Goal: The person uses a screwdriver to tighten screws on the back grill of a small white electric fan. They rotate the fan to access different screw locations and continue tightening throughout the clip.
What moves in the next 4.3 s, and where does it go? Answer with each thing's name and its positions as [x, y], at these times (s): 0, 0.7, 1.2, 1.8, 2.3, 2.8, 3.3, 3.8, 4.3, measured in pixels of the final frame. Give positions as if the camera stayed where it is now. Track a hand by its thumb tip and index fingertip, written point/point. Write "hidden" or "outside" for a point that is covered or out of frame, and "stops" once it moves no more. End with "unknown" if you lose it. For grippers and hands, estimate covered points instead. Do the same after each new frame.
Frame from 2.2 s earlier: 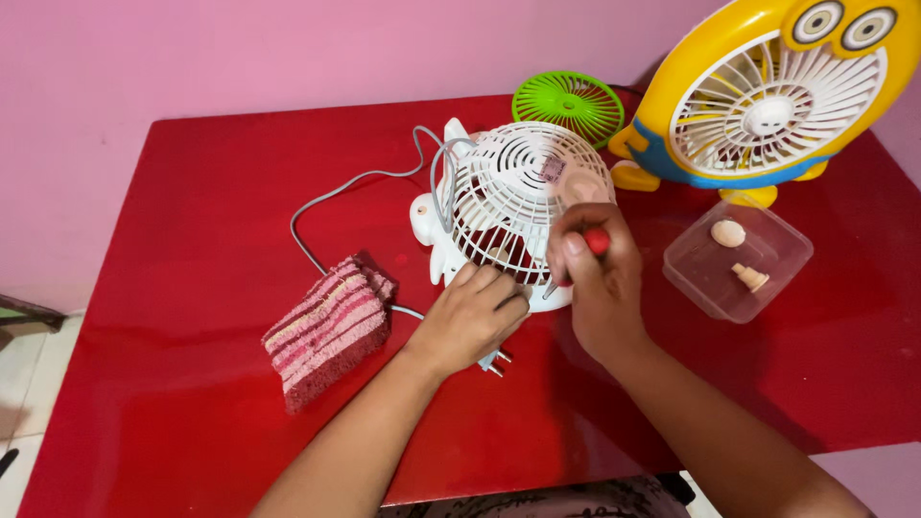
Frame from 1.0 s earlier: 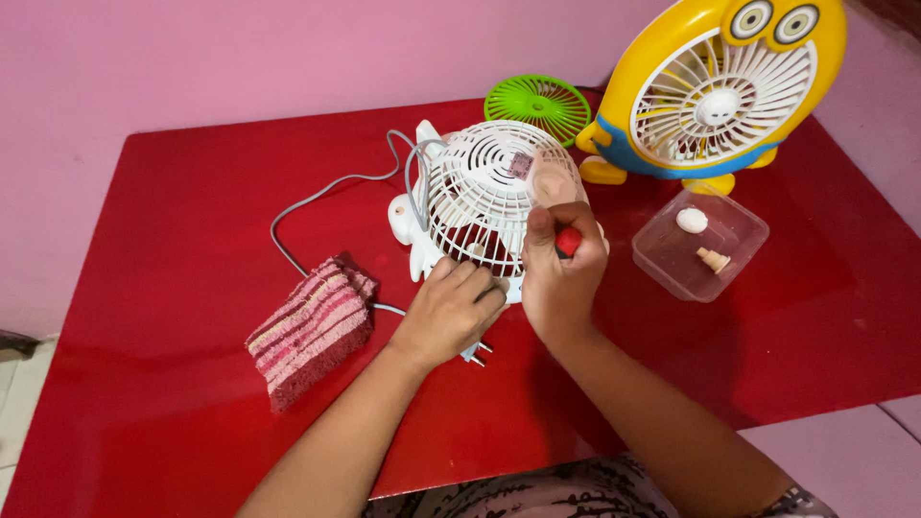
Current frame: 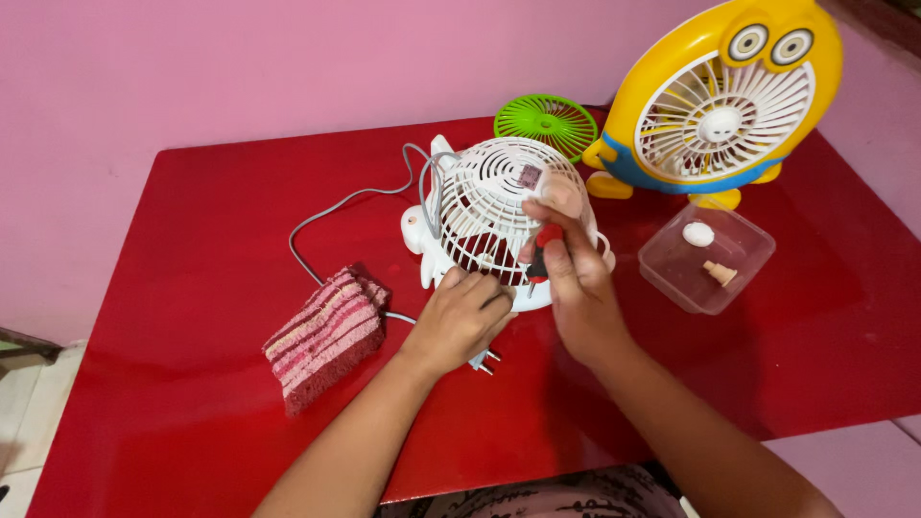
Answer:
red and black screwdriver: [541, 256] [556, 253] [579, 246] [535, 250] [557, 254] [547, 257] stops
right hand: [549, 247]/[540, 209] [529, 221]/[528, 231] [586, 204]/[579, 229] [511, 250]/[517, 266] [553, 240]/[546, 243] [542, 257]/[551, 229] [519, 234]/[516, 238] [539, 274]/[560, 234] [548, 278]/[523, 248]

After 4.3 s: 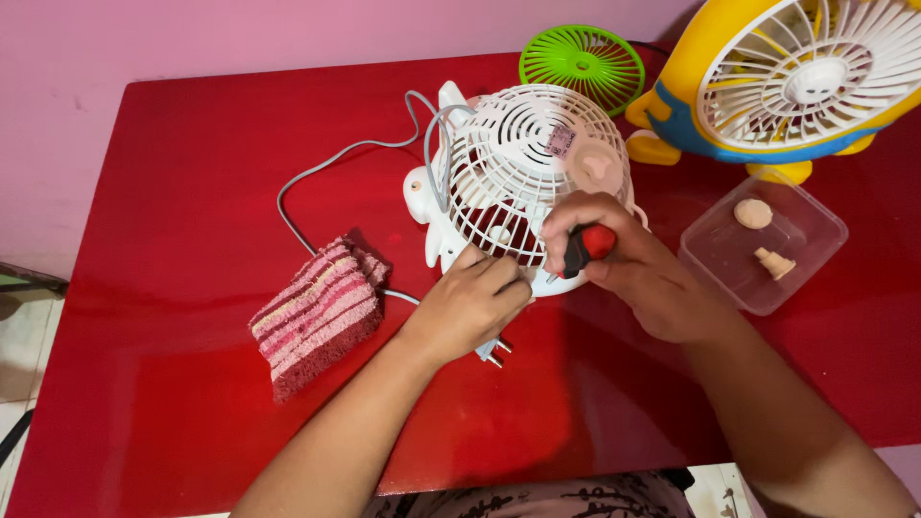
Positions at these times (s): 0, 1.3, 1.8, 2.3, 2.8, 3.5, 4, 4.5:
red and black screwdriver: [578, 252] [582, 256] [571, 254] [575, 258] [678, 223] [696, 311] [675, 311] [604, 286]
left hand: [525, 302]/[522, 297] [519, 303]/[522, 298] [524, 297]/[527, 289] [529, 298]/[526, 292] [520, 292]/[524, 291] [524, 318]/[522, 312] [526, 321]/[529, 316] [521, 311]/[525, 307]
right hand: [581, 270]/[555, 234] [563, 272]/[594, 246] [573, 275]/[554, 236] [584, 263]/[560, 240] [716, 197]/[719, 165] [702, 317]/[704, 298] [682, 324]/[697, 296] [597, 318]/[609, 302]

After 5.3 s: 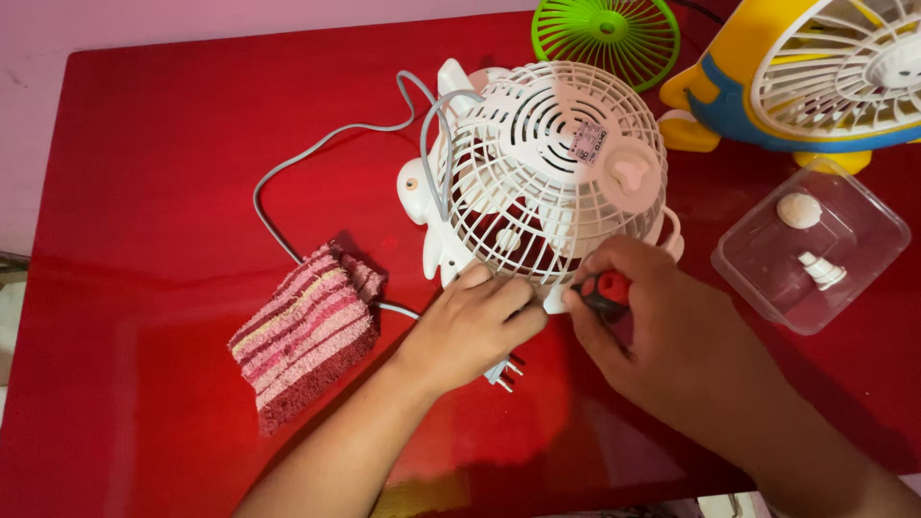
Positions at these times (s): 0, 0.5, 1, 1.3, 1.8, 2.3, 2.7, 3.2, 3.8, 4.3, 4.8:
red and black screwdriver: [593, 295] [598, 284] [594, 266] [589, 270] [593, 277] [614, 275] [590, 282] [579, 256] [582, 284] [590, 273] [584, 258]
left hand: [521, 326]/[527, 320] [520, 323]/[529, 318] [517, 319]/[525, 314] [521, 317]/[523, 315] [527, 318]/[524, 315] [520, 314]/[528, 308] [532, 315]/[525, 313] stops
right hand: [566, 307]/[592, 276] [586, 312]/[588, 257] [561, 276]/[606, 231] [594, 267]/[601, 217] [552, 261]/[569, 249] [617, 216]/[603, 257] [604, 264]/[578, 251] [549, 251]/[543, 241] [603, 278]/[569, 263] [556, 269]/[607, 244] [542, 224]/[549, 232]

